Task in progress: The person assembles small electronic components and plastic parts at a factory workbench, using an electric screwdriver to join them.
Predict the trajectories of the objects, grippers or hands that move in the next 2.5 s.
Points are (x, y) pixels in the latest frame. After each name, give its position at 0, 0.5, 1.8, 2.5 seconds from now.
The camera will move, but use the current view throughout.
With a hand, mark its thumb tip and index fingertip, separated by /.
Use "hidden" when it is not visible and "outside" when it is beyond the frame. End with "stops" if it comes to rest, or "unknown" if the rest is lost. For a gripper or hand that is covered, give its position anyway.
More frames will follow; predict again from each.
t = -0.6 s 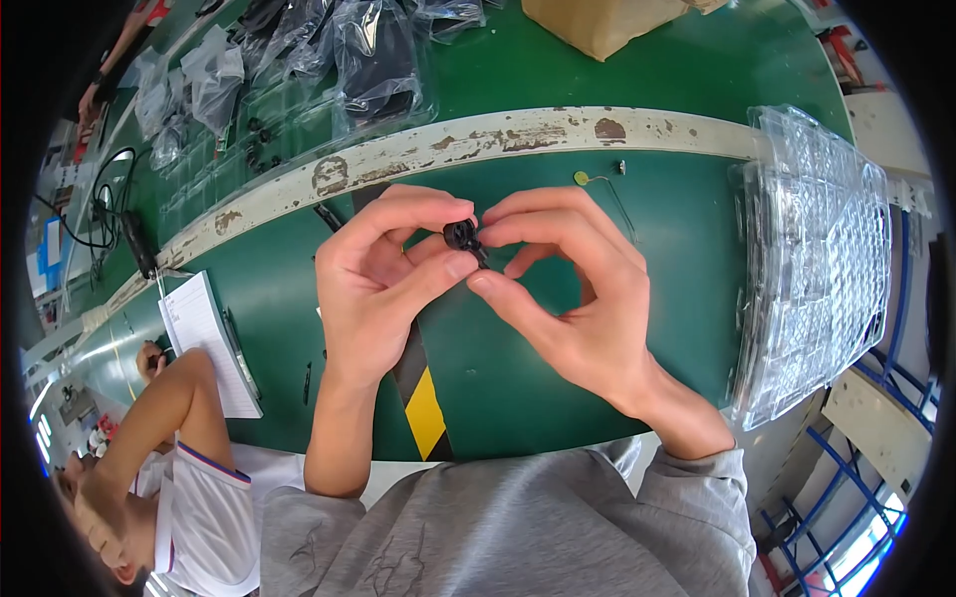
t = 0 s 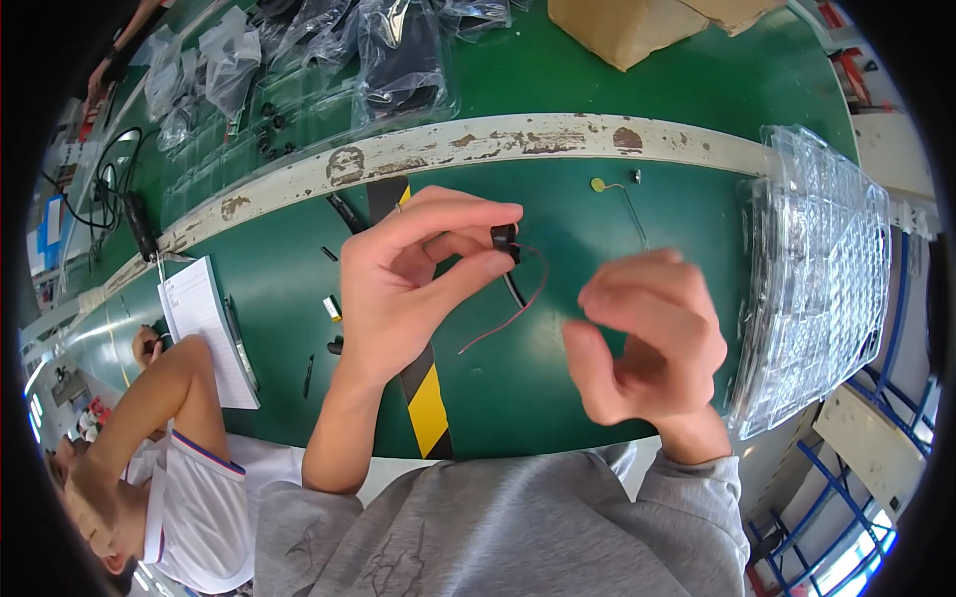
right hand: (552, 315)/(593, 295) (561, 267)/(561, 254) (525, 286)/(529, 257) (514, 288)/(526, 241)

